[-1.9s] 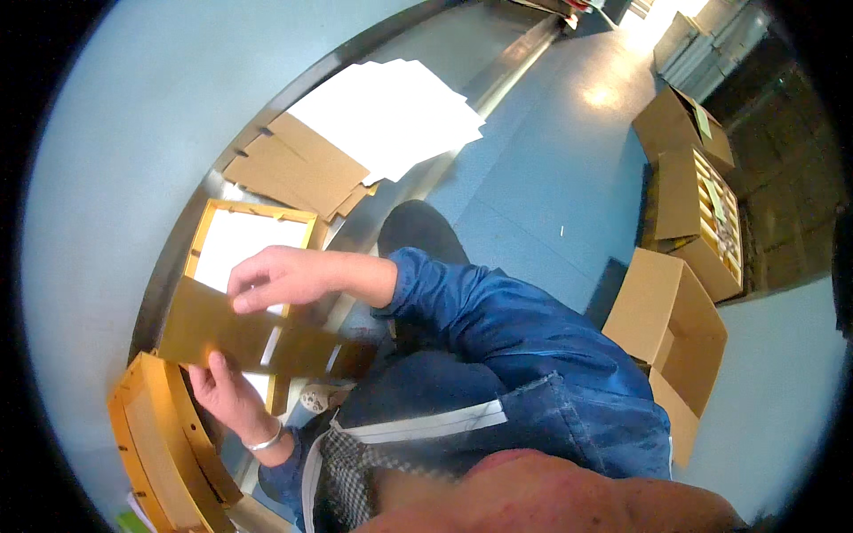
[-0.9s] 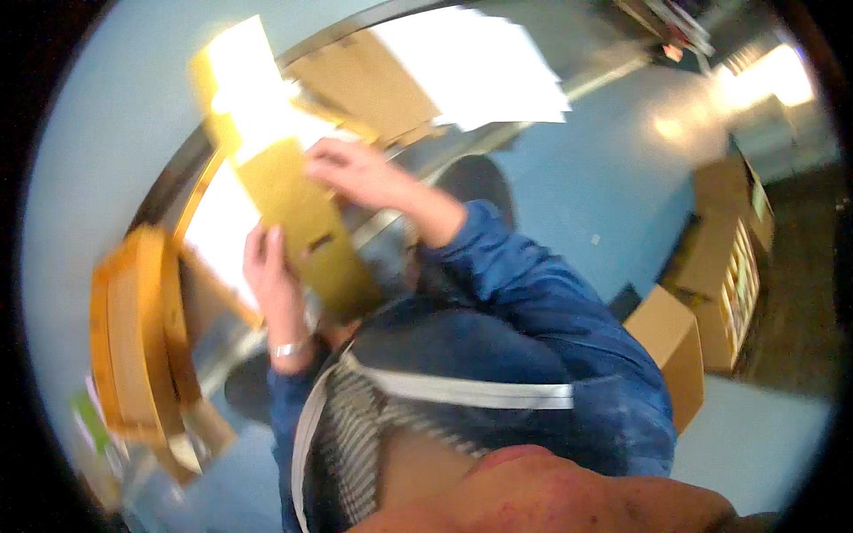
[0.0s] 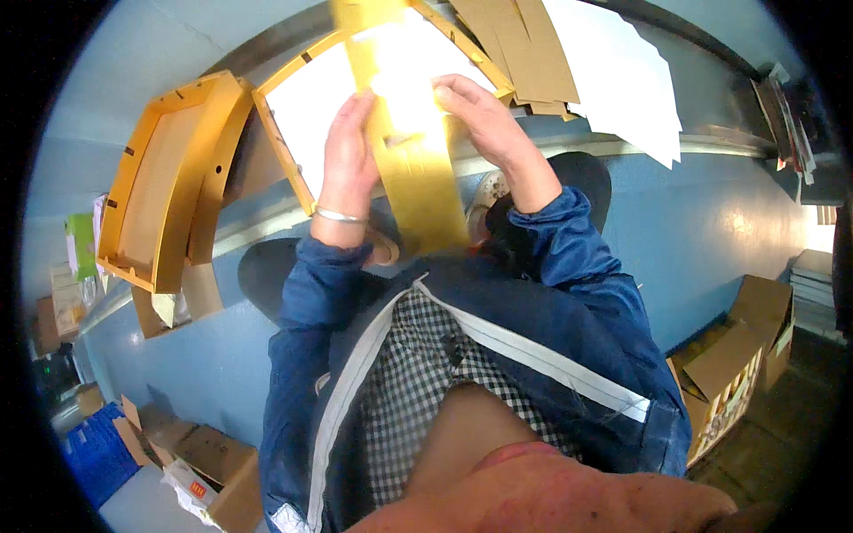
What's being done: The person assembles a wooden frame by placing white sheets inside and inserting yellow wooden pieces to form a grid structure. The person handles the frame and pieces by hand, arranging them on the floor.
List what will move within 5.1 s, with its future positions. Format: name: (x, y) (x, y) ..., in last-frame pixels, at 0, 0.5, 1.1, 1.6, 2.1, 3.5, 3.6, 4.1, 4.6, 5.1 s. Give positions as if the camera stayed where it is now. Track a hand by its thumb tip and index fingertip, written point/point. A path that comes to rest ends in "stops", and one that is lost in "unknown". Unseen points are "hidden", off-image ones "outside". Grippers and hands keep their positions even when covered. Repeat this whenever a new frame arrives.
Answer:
long gold divider strip with two slots: (403, 100) (401, 74) (325, 124) (374, 178) (399, 168) (443, 144) (461, 134) (402, 108) (375, 80) (365, 76)
left hand: (368, 92)/(384, 83) (392, 142)/(407, 117) (423, 186)/(420, 174) (389, 204)/(381, 139) (392, 192)/(395, 152) (386, 187)/(382, 163) (374, 180)/(368, 158) (340, 177)/(333, 173) (312, 142)/(305, 142) (282, 143)/(286, 140)
right hand: (438, 96)/(423, 95) (448, 132)/(422, 120) (442, 168)/(439, 131) (482, 140)/(464, 130) (448, 148)/(444, 141) (415, 159)/(416, 151) (422, 150)/(425, 145) (343, 177)/(327, 148) (311, 136)/(313, 128) (306, 127)/(311, 123)

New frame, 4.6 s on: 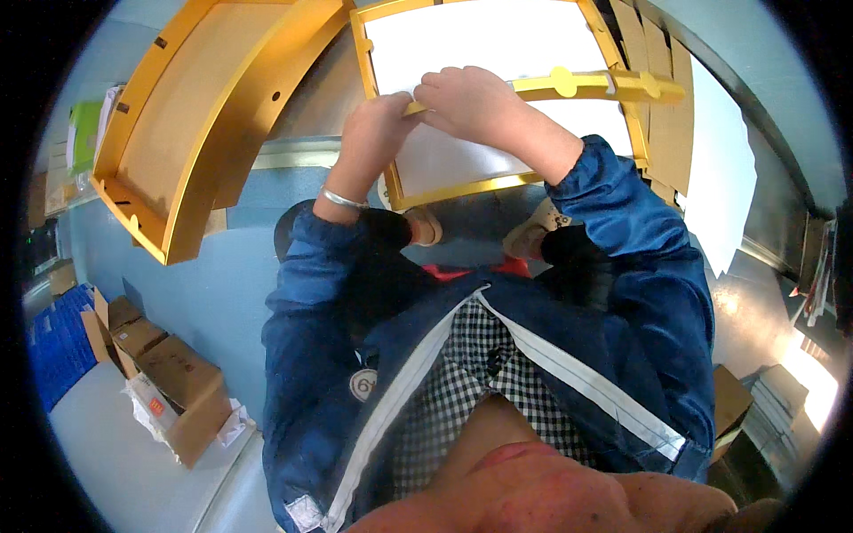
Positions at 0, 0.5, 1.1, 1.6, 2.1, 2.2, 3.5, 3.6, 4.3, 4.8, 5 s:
yellow box tray with white lining: (493, 87) (496, 91) (494, 92) (494, 94) (512, 79) (511, 74) (497, 82) stops
long gold divider strip with two slots: (540, 88) (508, 71) (507, 87) (491, 75) (498, 64) (481, 65) (456, 53) (467, 56) (470, 69) stops
bunch of gold and brown cardboard strips: (670, 113) (670, 113) (670, 113) (670, 113) (670, 113) (670, 113) (670, 113) (670, 113) (677, 116) (686, 117) (689, 120)
left hand: (422, 116)/(409, 108) (373, 93)/(375, 87) (379, 100)/(379, 89) (375, 81)/(348, 64) (627, 76)/(622, 53) (612, 72)/(604, 64) (582, 64)/(574, 50) (591, 67)/(593, 47) (611, 173)/(627, 149) (643, 171)/(656, 153) (645, 168)/(659, 153)
right hand: (426, 109)/(429, 98) (411, 85)/(417, 81) (406, 93)/(402, 88) (399, 98)/(390, 72) (613, 101)/(624, 97) (612, 105)/(618, 103) (606, 93)/(611, 94) (626, 91)/(631, 92) (642, 117)/(654, 114) (699, 138)/(698, 127) (704, 150)/(710, 145)

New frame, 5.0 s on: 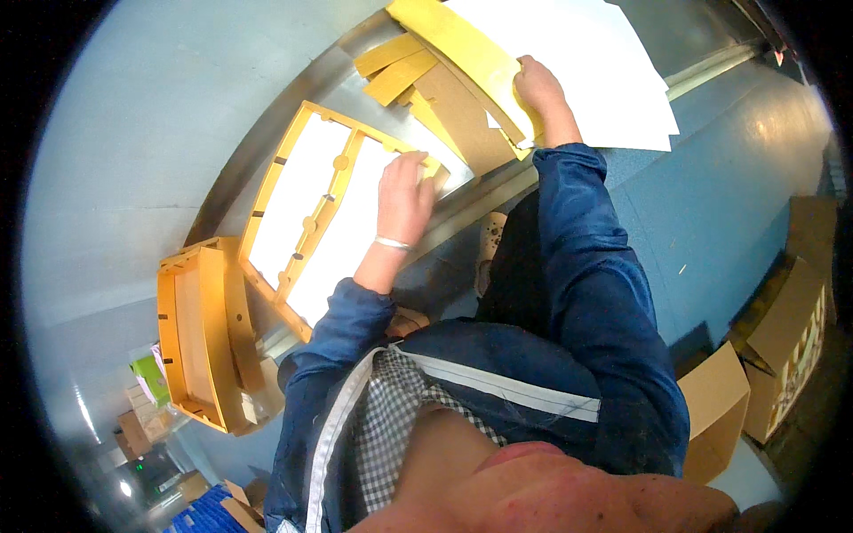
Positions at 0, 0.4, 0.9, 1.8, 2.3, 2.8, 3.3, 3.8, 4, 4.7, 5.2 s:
gold divider strip with one slot: (403, 76) (409, 71) (418, 61) (406, 39) (317, 102) (347, 251) (329, 296) (320, 311) (306, 319) (306, 337) (300, 312)
gold divider strip with one slot: (386, 53) (386, 53) (395, 44) (396, 30) (296, 79) (314, 239) (296, 261) (295, 286) (285, 298) (289, 310) (287, 307)
bunch of gold and brown cardboard strips: (480, 64) (487, 64) (491, 57) (492, 54) (502, 64) stops
left hand: (427, 182)/(425, 157) (400, 101)/(386, 77) (381, 97)/(391, 64) (369, 72)/(378, 31) (301, 208)/(257, 163) (363, 258)/(329, 248) (348, 281)/(337, 270) (341, 302)/(329, 289) (324, 307)/(320, 292) (327, 317)/(317, 307) (317, 311)/(308, 305)
right hand: (510, 72)/(517, 57) (497, 93)/(513, 75) (506, 93)/(523, 74) (505, 91)/(522, 70) (388, 138)/(401, 119) (355, 230)/(356, 230) (354, 269)/(352, 268) (363, 271)/(369, 275) (390, 254)/(397, 258) (349, 297)/(354, 293) (392, 244)/(402, 251)

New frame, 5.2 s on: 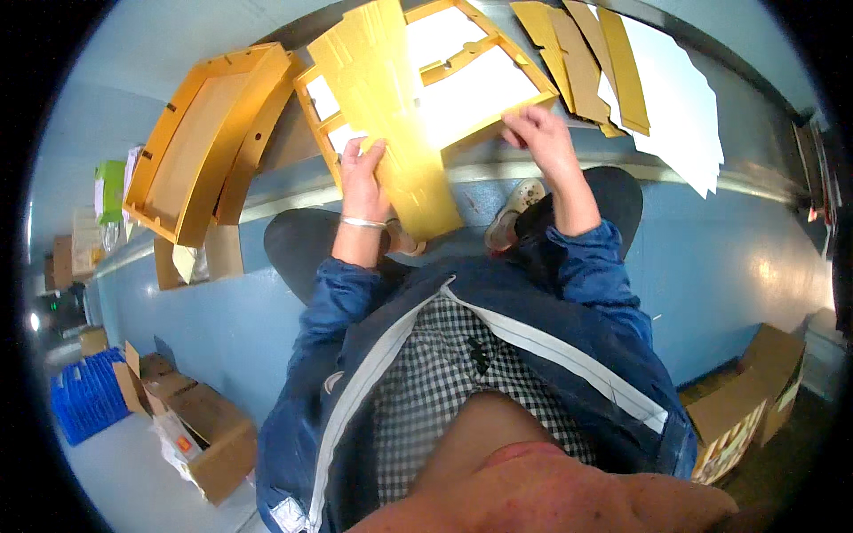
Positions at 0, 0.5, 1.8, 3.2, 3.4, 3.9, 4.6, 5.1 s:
yellow box tray with white lining: (420, 87) (432, 81) (424, 120) stops
gold divider strip with one slot: (397, 113) (344, 107) (429, 96) (443, 94) (441, 106) (431, 86) (418, 130) (438, 147)
gold divider strip with one slot: (367, 113) (317, 103) (401, 85) (469, 96) stops
left hand: (381, 144)/(371, 135) (321, 128)/(316, 119) (401, 108)/(406, 98) (406, 140)/(412, 132) (392, 70)/(398, 61) (378, 81)/(369, 66) (366, 166)/(355, 161) (359, 172)/(349, 166)
right hand: (504, 119)/(504, 132) (444, 129)/(479, 120) (449, 81)/(435, 94) (461, 40)/(455, 35) (436, 62)/(428, 64) (427, 85)/(455, 48) (445, 137)/(426, 93) (480, 134)/(482, 127)

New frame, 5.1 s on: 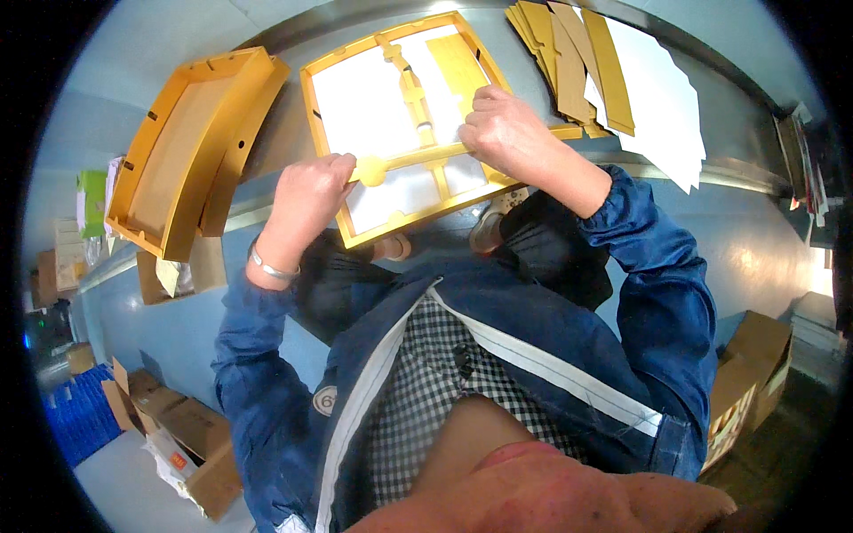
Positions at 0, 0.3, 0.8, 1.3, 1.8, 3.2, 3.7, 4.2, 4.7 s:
long gold divider strip with two slots: (421, 117) (421, 117) (421, 117) (421, 117) (421, 117) (402, 116) stops
gold divider strip with one slot: (433, 153) (417, 136) (434, 147) (426, 84) (411, 76) (402, 78) stops
left hand: (352, 180)/(342, 174) (327, 180)/(318, 174) (344, 189)/(338, 179) (338, 131)/(326, 105) (324, 126)/(318, 108) (407, 101)/(397, 105) stops
right hand: (475, 140)/(477, 133) (513, 125)/(495, 76) (535, 133)/(523, 109) (359, 111)/(359, 108) (345, 98)/(350, 95) (428, 77)/(431, 72) (428, 80)/(432, 76) (424, 81)/(428, 78) (428, 75)/(426, 74)

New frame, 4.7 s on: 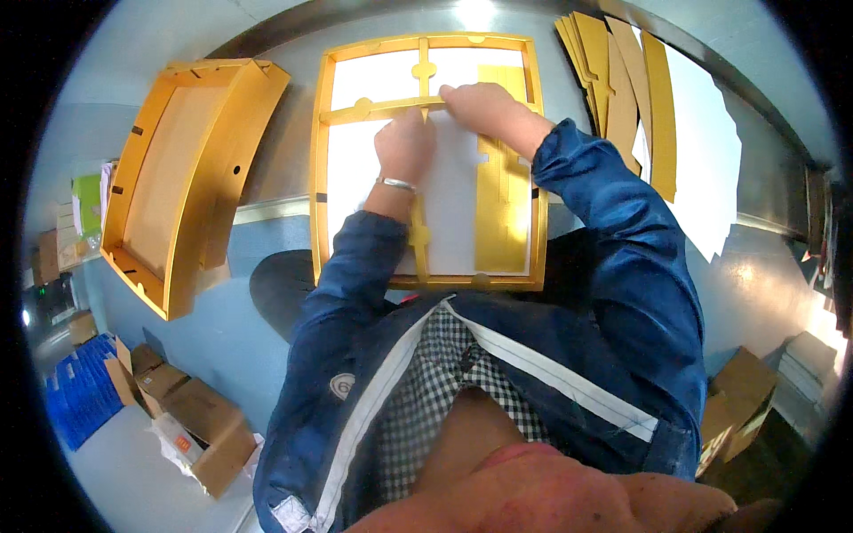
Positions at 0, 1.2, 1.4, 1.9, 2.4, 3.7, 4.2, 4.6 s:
long gold divider strip with two slots: (421, 157) (415, 180) (415, 180) (415, 180) (415, 180) (415, 180) (415, 180) (422, 160)
gold divider strip with one slot: (503, 171) (503, 171) (504, 174) (486, 174) (646, 182) (593, 96) stops
left hand: (430, 124)/(417, 129) (473, 116)/(470, 99) (476, 111)/(470, 95) (483, 98)/(476, 79) (492, 104)/(486, 74) (499, 105)/(494, 99) (456, 98)/(439, 82) (425, 121)/(411, 135)
right hand: (457, 103)/(455, 99) (499, 168)/(518, 159) (477, 188)/(506, 164) (464, 177)/(499, 123) (640, 209)/(660, 159) (525, 141)/(528, 115) (511, 107)/(525, 76) (435, 102)/(429, 89)

